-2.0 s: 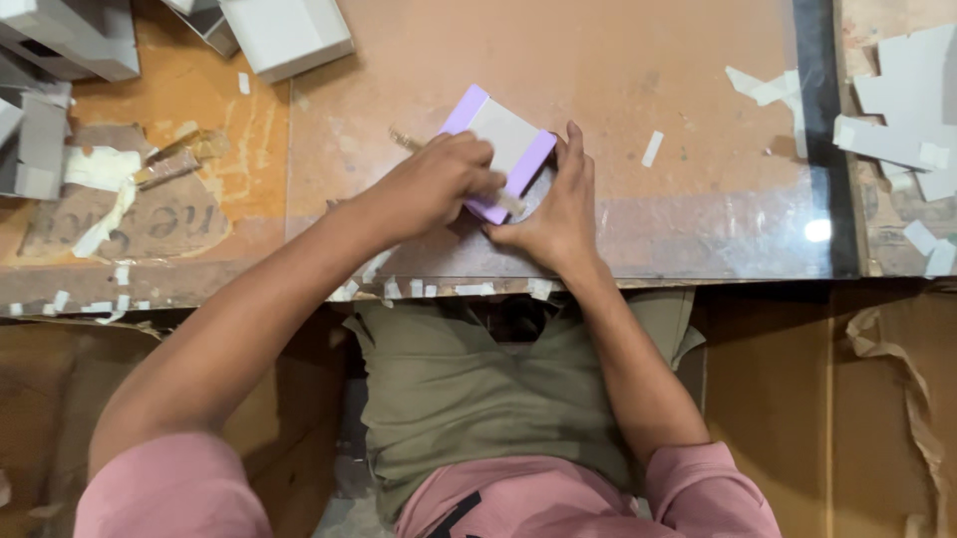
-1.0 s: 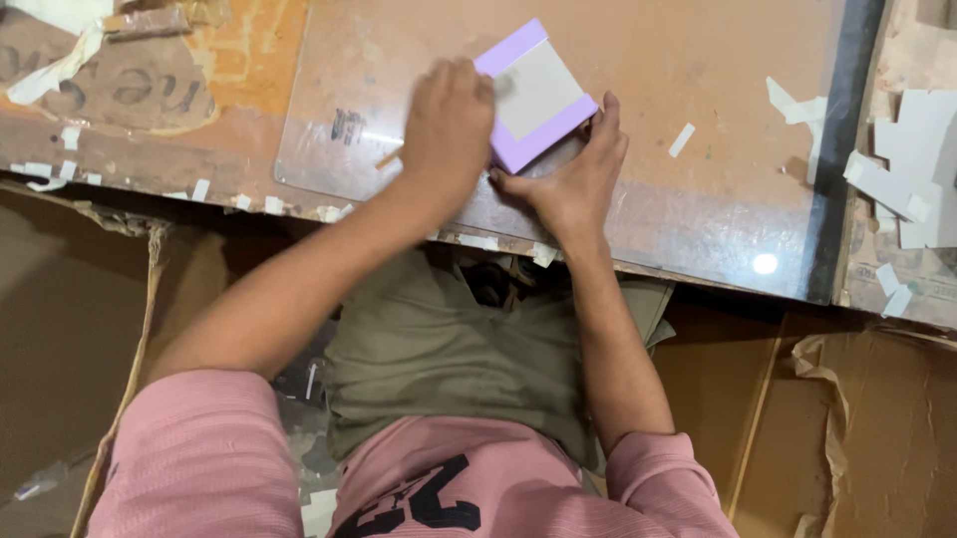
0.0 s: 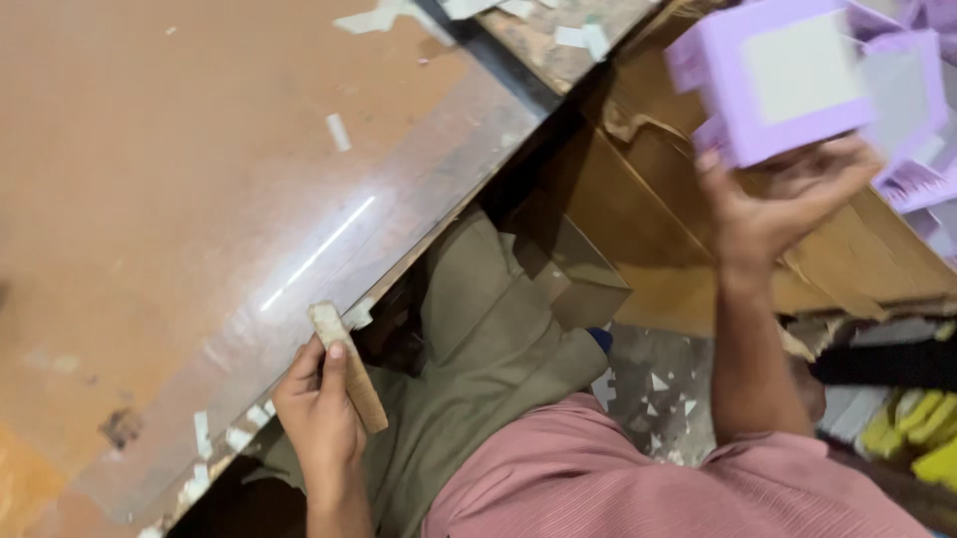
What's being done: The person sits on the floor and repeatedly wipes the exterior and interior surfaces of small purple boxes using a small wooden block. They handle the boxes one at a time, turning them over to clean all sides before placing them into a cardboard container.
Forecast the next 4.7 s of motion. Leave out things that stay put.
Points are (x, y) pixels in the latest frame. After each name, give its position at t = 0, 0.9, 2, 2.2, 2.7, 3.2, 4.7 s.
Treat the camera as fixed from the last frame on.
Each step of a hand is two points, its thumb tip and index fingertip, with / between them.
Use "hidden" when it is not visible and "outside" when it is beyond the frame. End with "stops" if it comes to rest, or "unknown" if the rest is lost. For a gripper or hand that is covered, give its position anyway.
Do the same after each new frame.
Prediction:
flat wooden block with taped tip: (350, 368) (347, 375) outside outside outside (1, 90) (25, 89)
small purple box: (778, 82) (902, 123) hidden hidden hidden hidden hidden
left hand: (340, 344)/(335, 324) (332, 355)/(325, 338) outside outside outside (16, 84)/(6, 76) (44, 93)/(54, 96)
right hand: (717, 159)/(845, 135) (908, 139)/outside (17, 89)/(21, 91) (15, 80)/(18, 80) (2, 54)/outside (0, 76)/outside (43, 71)/(10, 49)

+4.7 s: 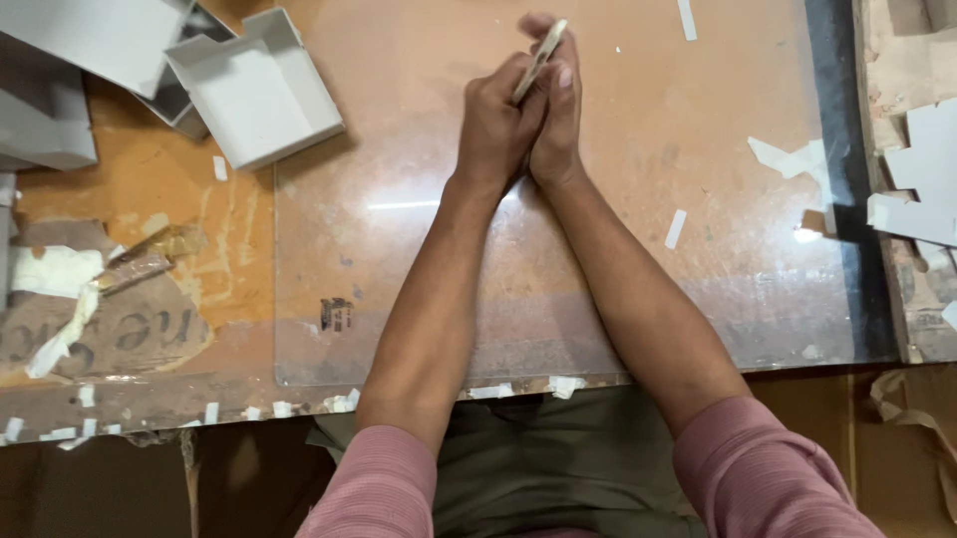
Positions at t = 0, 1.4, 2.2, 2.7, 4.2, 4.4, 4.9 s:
flat wooden block with taped tip: (534, 70) (543, 315) (507, 287) (472, 203) (517, 324) (542, 353) (434, 226)
small purple box: hidden (511, 252) (538, 242) (520, 270) (504, 271) (507, 281) (517, 286)
left hand: (543, 83)/(542, 86) (492, 329)/(547, 273) (505, 307)/(509, 259) (478, 219)/(479, 186) (504, 340)/(516, 299) (517, 372)/(533, 329) (438, 229)/(430, 194)
right hand: (567, 75)/(541, 30) (556, 310)/(534, 289) (543, 315)/(530, 275) (560, 336)/(534, 299) (532, 350)/(519, 310) (527, 359)/(521, 330) (537, 347)/(518, 305)

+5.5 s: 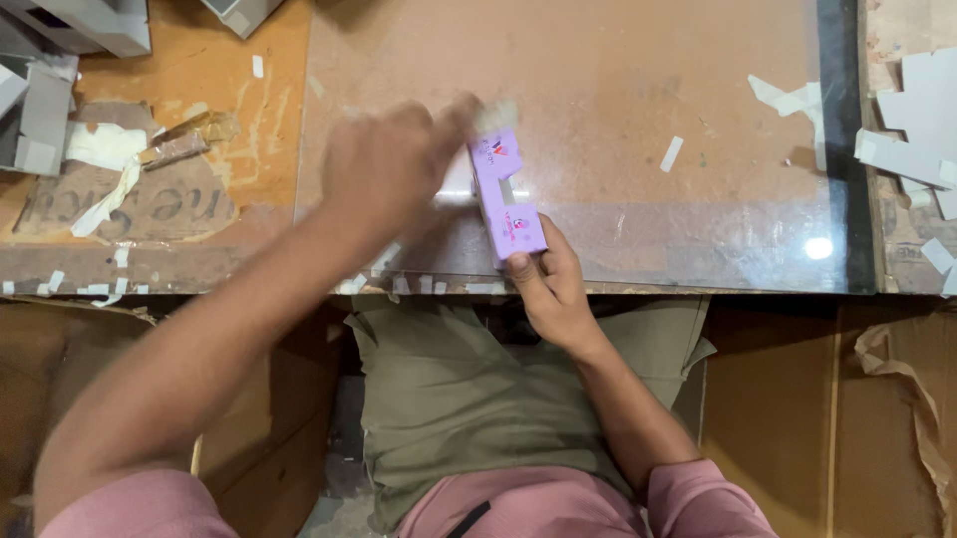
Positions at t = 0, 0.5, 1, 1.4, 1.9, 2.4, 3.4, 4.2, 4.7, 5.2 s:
flat wooden block with taped tip: (473, 126) (535, 218) (535, 225) (499, 123) (541, 176) (501, 176) (398, 163) (491, 118) (453, 234) (451, 239)
small purple box: (505, 194) (524, 192) (526, 199) (522, 189) (502, 184) (492, 187) (494, 181) (505, 188) (500, 179) outside
left hand: (471, 164)/(475, 113) (516, 236)/(544, 185) (520, 230)/(542, 184) (490, 146)/(473, 144) (512, 206)/(514, 189) (532, 208)/(539, 190) (408, 185)/(390, 158) (474, 148)/(476, 130) (478, 262)/(482, 260) (424, 251)/(453, 232)
right hand: (515, 259)/(506, 232) (525, 263)/(522, 232) (516, 263)/(518, 233) (554, 262)/(638, 198) (492, 258)/(602, 163) (497, 262)/(607, 156) (494, 255)/(573, 171) (493, 258)/(588, 166) (499, 256)/(596, 159) (841, 435)/outside

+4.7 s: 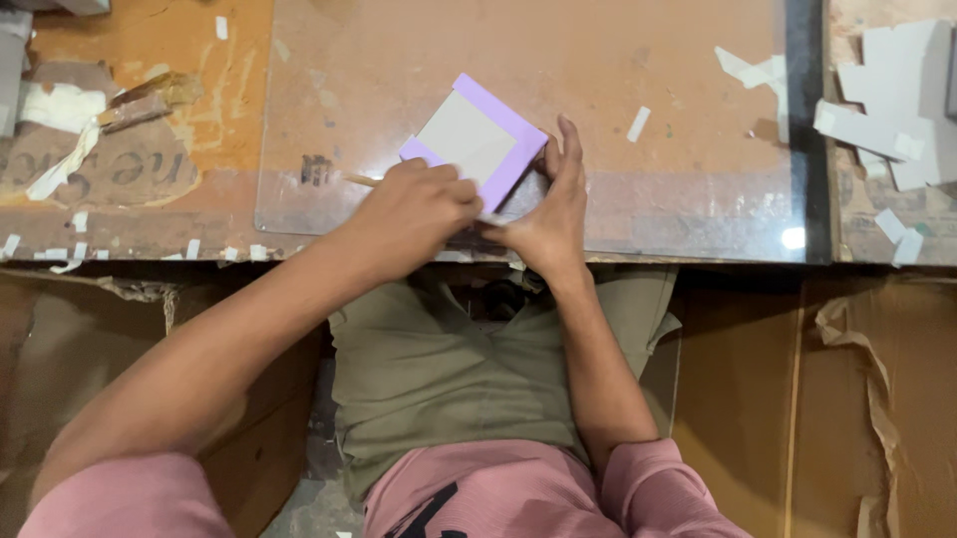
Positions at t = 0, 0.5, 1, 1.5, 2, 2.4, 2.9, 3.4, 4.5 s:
flat wooden block with taped tip: (426, 199) (425, 206) (448, 197) (417, 160) (423, 90) (428, 11) outside outside outside
small purple box: (474, 146) (917, 334) outside hidden hidden hidden hidden hidden hidden
left hand: (452, 226)/(455, 225) (398, 218)/(427, 199) (425, 194)/(438, 192) (409, 170)/(409, 153) (421, 112)/(414, 90) outside outside outside outside
right hand: (474, 222)/(567, 121) (801, 382)/(923, 419) outside (600, 255)/(615, 239) (434, 42)/(444, 43) outside (483, 1)/(482, 1) outside outside

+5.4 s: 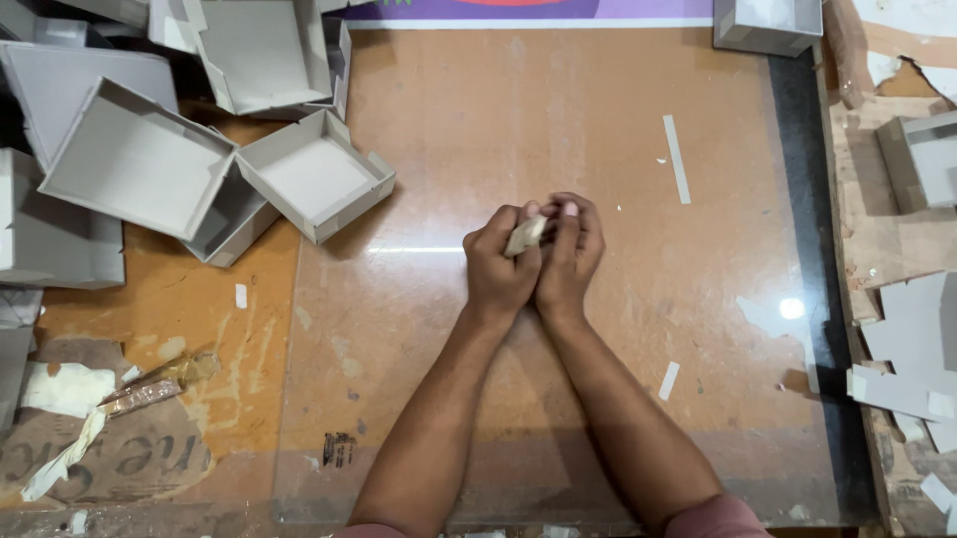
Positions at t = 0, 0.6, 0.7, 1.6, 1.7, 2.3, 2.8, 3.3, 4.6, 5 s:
flat wooden block with taped tip: (522, 239) (488, 206) (493, 209) (469, 253) (534, 350) (565, 414) (567, 408) (572, 411) (532, 482) (533, 465)
small purple box: hidden outside outside (576, 355) (602, 370) (618, 381) (626, 387) (628, 394) (560, 458) (570, 460)
left hand: (529, 211)/(523, 234) (494, 196)/(497, 201) (496, 189)/(498, 191) (501, 244)/(497, 246) (535, 351)/(559, 333) (563, 416)/(579, 409) (569, 417)/(580, 412) (571, 421)/(581, 416) (509, 482)/(566, 438) (493, 492)/(530, 449)
right hand: (570, 209)/(553, 202) (561, 203)/(576, 187) (541, 189)/(555, 171) (613, 388)/(597, 372) (609, 417)/(616, 376) (602, 416)/(612, 407) (617, 444)/(618, 435) (609, 445)/(596, 424) (573, 477)/(556, 446) (559, 504)/(548, 468)

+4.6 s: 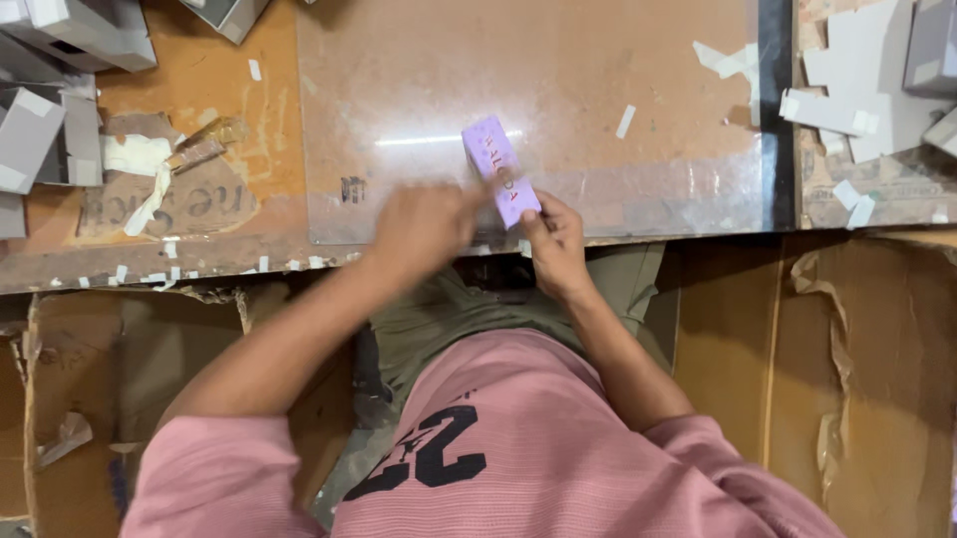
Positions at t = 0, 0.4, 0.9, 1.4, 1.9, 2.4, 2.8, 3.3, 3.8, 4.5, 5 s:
flat wooden block with taped tip: (478, 194) (481, 185) (485, 133) (477, 166) (488, 184) (469, 161) (453, 102) (452, 151) (444, 142) (477, 84) (487, 170)
small purple box: (501, 172) (510, 174) (500, 154) (493, 162) (502, 155) (485, 156) (497, 152) (501, 168) (516, 151) (525, 148) (516, 147)
left hand: (460, 196)/(506, 155) (450, 210)/(476, 168) (470, 173)/(500, 130) (441, 200)/(467, 163) (492, 196)/(522, 141) (449, 189)/(469, 145) (450, 127)/(465, 78) (439, 175)/(444, 140) (447, 152)/(478, 149) (492, 97)/(505, 97) (486, 198)/(522, 188)
right hand: (525, 208)/(514, 191) (513, 232)/(507, 208) (516, 212)/(503, 192) (505, 228)/(506, 186) (522, 204)/(505, 194) (493, 222)/(495, 195) (512, 210)/(506, 198) (566, 171)/(560, 151) (514, 213)/(578, 114) (514, 207)/(573, 127) (507, 213)/(586, 116)

